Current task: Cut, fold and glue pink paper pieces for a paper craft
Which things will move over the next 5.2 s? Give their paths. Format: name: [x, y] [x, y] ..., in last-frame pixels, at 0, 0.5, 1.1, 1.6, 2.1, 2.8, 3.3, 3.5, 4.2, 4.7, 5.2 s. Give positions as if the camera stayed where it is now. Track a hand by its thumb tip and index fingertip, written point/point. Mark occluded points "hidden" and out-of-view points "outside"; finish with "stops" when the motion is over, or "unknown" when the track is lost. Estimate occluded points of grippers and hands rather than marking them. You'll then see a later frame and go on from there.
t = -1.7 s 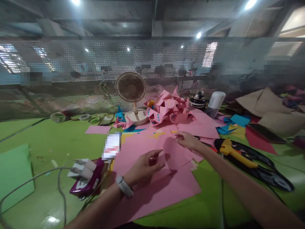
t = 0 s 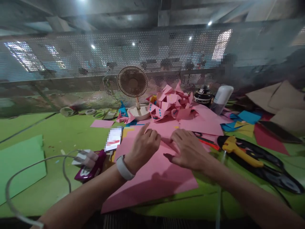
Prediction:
pink paper sheet: [167, 149] [159, 151] [155, 153] [146, 155] [156, 154] [159, 154] [164, 150] [164, 150] [165, 151] [159, 151] [160, 150]
left hand: [156, 137]/[156, 141] [151, 157]/[155, 156] [146, 155]/[141, 157] [128, 156]/[120, 160] [161, 185]/[160, 153] [161, 183]/[162, 153] [162, 180]/[164, 154] unknown
right hand: [166, 153]/[171, 143] [165, 159]/[167, 158] [163, 158]/[165, 158] [164, 159]/[167, 160] [163, 158]/[166, 159] [164, 158]/[166, 158] [179, 156]/[179, 156] [177, 158]/[177, 155] [189, 156]/[190, 155] [162, 174]/[161, 151] [163, 179]/[162, 153]

